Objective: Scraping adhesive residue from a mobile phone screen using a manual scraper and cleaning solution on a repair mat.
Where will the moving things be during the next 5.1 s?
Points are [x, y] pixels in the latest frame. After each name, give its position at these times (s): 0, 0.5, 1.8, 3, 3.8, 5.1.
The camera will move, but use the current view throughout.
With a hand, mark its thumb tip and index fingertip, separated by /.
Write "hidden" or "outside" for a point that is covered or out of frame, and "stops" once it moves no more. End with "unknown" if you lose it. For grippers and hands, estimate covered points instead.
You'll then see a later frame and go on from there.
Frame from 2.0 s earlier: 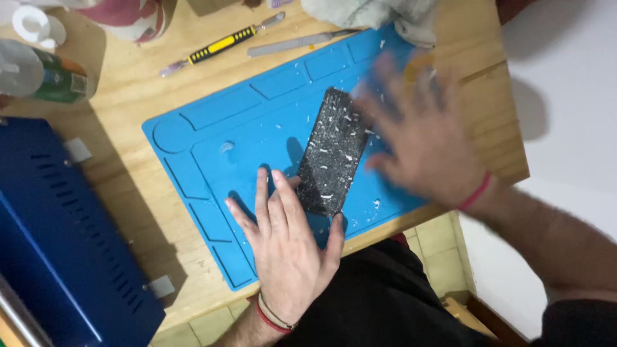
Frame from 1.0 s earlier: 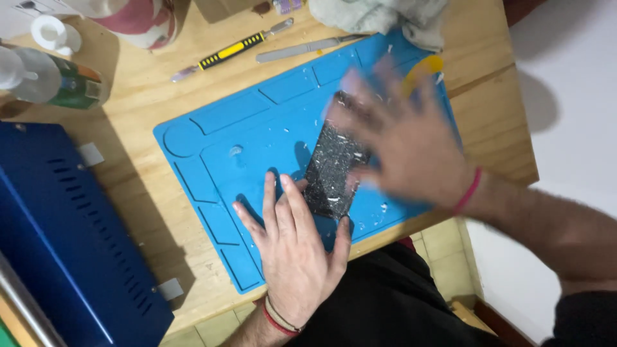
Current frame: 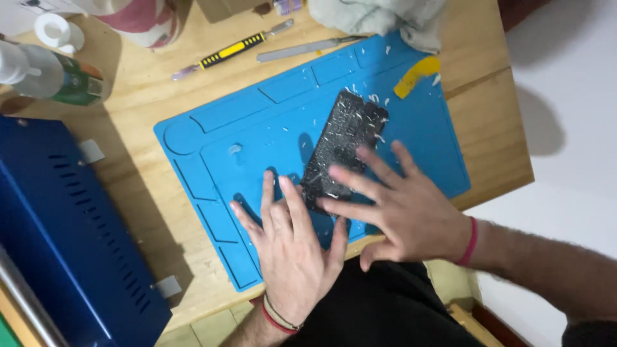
clear bottle with green label: [54, 75] [54, 75] [218, 258] [330, 309] [403, 180] [369, 157]
white bottle cap: [9, 62] [9, 62] [172, 273] [317, 346] [263, 264] [272, 258]
left hand: [344, 217]/[285, 179] [346, 221]/[292, 178] outside/[122, 334] outside/[310, 293] [285, 261]/[243, 248] [294, 257]/[255, 241]
right hand: [359, 273]/[323, 201] [383, 243]/[343, 183] [201, 284]/[183, 260] [310, 338]/[330, 300] [396, 201]/[396, 156] [357, 176]/[357, 136]

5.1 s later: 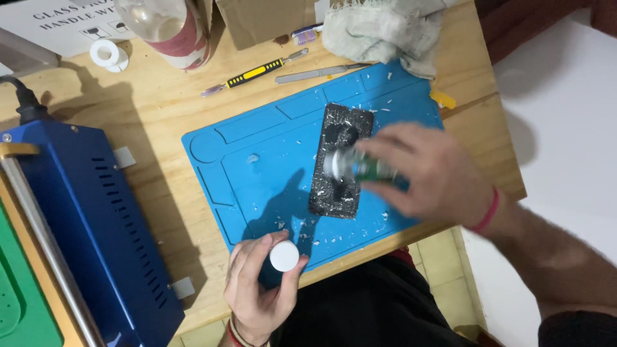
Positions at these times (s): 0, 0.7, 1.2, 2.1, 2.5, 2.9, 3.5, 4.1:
clear bottle with green label: [371, 167] [384, 135] [401, 159] [404, 158] [349, 221] [324, 209] [282, 244] [128, 79]
white bottle cap: [284, 255] [287, 256] [287, 255] [313, 249] [335, 222] [295, 210] [248, 263] [79, 64]
left hand: [302, 258]/[268, 240] [306, 259]/[276, 241] [306, 258]/[274, 242] [330, 257]/[315, 237] [348, 240]/[347, 202] [286, 231]/[276, 178] [312, 255]/[301, 260] [135, 46]/[20, 18]
right hand: [361, 185]/[360, 149] [376, 153]/[380, 114] [394, 175]/[398, 137] [423, 177]/[407, 136] [371, 232]/[343, 192] [343, 235]/[312, 191] [394, 236]/[350, 215] [436, 108]/[426, 86]

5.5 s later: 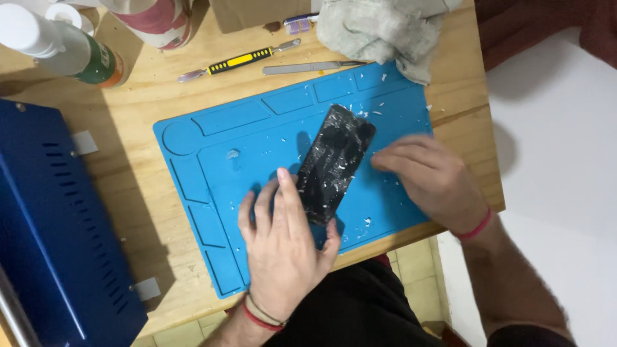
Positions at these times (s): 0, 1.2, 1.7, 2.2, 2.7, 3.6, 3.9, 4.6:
yellow plastic scraper: hidden hidden hidden hidden hidden hidden [391, 132] [340, 201]
left hand: [332, 219]/[282, 172] [329, 226]/[308, 188] [331, 229]/[309, 191] [334, 230]/[288, 176] [334, 230]/[291, 176] [334, 230]/[286, 176] [333, 229]/[301, 181] [332, 228]/[305, 179]
right hand: [391, 162]/[374, 162] [332, 226]/[332, 223] [367, 135]/[375, 142] [339, 218]/[328, 215] [412, 144]/[361, 128] [339, 197]/[303, 188] [383, 124]/[382, 107] [345, 180]/[340, 191]

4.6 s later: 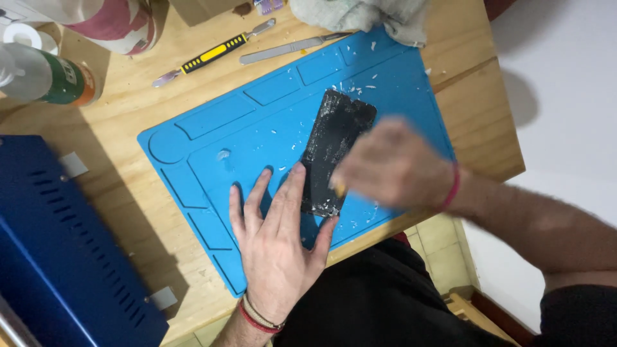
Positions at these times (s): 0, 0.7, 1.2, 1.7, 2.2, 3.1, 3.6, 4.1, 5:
yellow plastic scraper: [339, 188] hidden hidden hidden [344, 171] [320, 216] [340, 157] [352, 137] [343, 152]
right hand: [343, 164]/[340, 175] [345, 218]/[355, 199] [342, 213]/[341, 211] [356, 209]/[346, 205] [346, 154]/[345, 164] [324, 211]/[318, 204] [338, 136]/[337, 145] [348, 121]/[351, 125] [340, 131]/[340, 138]

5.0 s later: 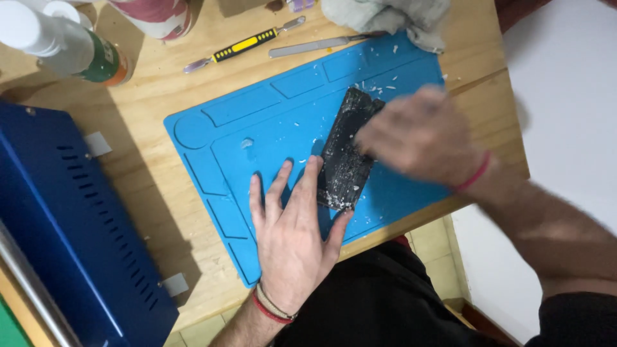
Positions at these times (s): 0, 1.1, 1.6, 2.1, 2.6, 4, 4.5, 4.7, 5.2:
black phone screen: [349, 149] [353, 140] [347, 154] [351, 152] [352, 152] [352, 150] [358, 149] [350, 153] [362, 138]
yellow plastic scraper: [363, 148] [329, 206] [345, 161] [361, 117] [358, 110] [363, 128] [380, 104] [352, 162] [403, 142]
left hand: [353, 209]/[314, 160] [351, 210]/[311, 159] [355, 209]/[307, 160] [357, 210]/[304, 157] [355, 209]/[303, 157] [356, 209]/[311, 158] [355, 207]/[324, 162] stops
right hand: [363, 128]/[361, 134] [325, 195]/[329, 191] [357, 123]/[348, 128] [361, 102]/[356, 110] [351, 98]/[359, 102] [365, 103]/[363, 118] [375, 78]/[375, 92] [347, 139]/[348, 151] [336, 205]/[339, 200]

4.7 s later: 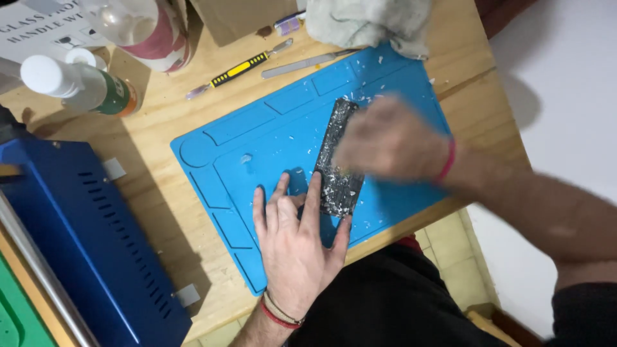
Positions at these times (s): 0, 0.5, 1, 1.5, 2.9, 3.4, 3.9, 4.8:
black phone screen: [340, 162] [350, 147] [361, 144] [318, 156] [302, 156] stops
yellow plastic scraper: [343, 170] [390, 148] [439, 125] [440, 139] hidden hidden [353, 199] [356, 154]
left hand: [350, 215]/[316, 174] [354, 218]/[319, 172] [380, 173]/[336, 121] [284, 170]/[315, 121] [334, 197]/[322, 142] stops
right hand: [336, 149]/[339, 160] [328, 211]/[333, 207] [429, 117]/[430, 122] [426, 129]/[426, 136] [351, 187]/[353, 190] [355, 187]/[352, 194] [349, 189]/[347, 192] [350, 139]/[352, 140]

